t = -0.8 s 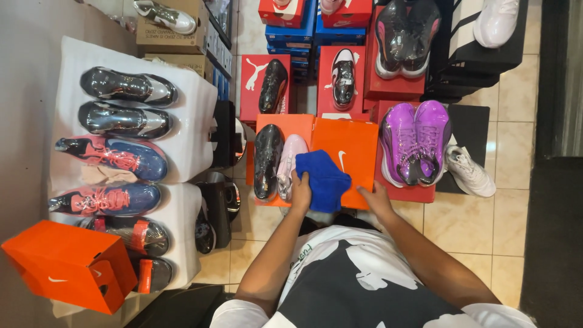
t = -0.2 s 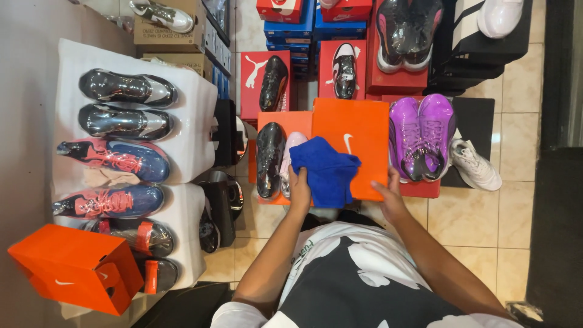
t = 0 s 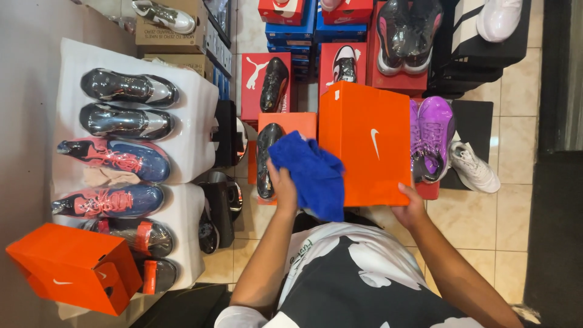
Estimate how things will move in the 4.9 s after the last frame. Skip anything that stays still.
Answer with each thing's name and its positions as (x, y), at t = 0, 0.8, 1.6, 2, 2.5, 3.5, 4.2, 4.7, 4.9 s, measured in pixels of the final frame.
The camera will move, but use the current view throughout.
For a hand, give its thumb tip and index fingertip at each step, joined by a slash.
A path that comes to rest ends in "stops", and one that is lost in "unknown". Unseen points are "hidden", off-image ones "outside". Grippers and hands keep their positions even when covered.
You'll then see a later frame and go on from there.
blue cloth: (312, 173) (310, 146) (328, 195) (305, 195) (315, 193) (424, 165) (398, 135) (426, 120) (432, 169)
orange Nike shoebox: (366, 144) (354, 158) (367, 139) (345, 144) (346, 152) (376, 143) (388, 147) (382, 150) (380, 149)
left hand: (289, 163)/(276, 150) (296, 137)/(296, 116) (309, 179)/(311, 165) (301, 173)/(302, 175) (314, 175)/(314, 173) (427, 170)/(425, 144) (402, 145)/(398, 122) (429, 132)/(430, 108) (435, 179)/(447, 158)
right hand: (395, 183)/(402, 162) (387, 192)/(384, 171) (393, 176)/(399, 158) (375, 168)/(381, 149) (364, 180)/(377, 158) (431, 180)/(446, 137) (450, 186)/(457, 143) (445, 188)/(451, 145) (444, 189)/(452, 149)

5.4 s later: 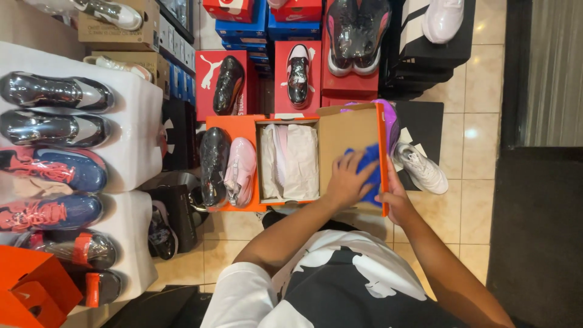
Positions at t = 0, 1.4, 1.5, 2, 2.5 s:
blue cloth: (368, 173) (277, 203) (255, 211) (249, 234) (257, 238)
orange Nike shoebox: (321, 159) (291, 160) (277, 155) (289, 165) (294, 165)
left hand: (372, 184)/(377, 162) (281, 199)/(276, 191) (255, 202)/(251, 200) (257, 214)/(258, 211) (270, 216)/(270, 222)
right hand: (376, 199)/(386, 156) (308, 199)/(335, 154) (282, 195)/(309, 152) (261, 193)/(273, 159) (282, 158)/(289, 136)

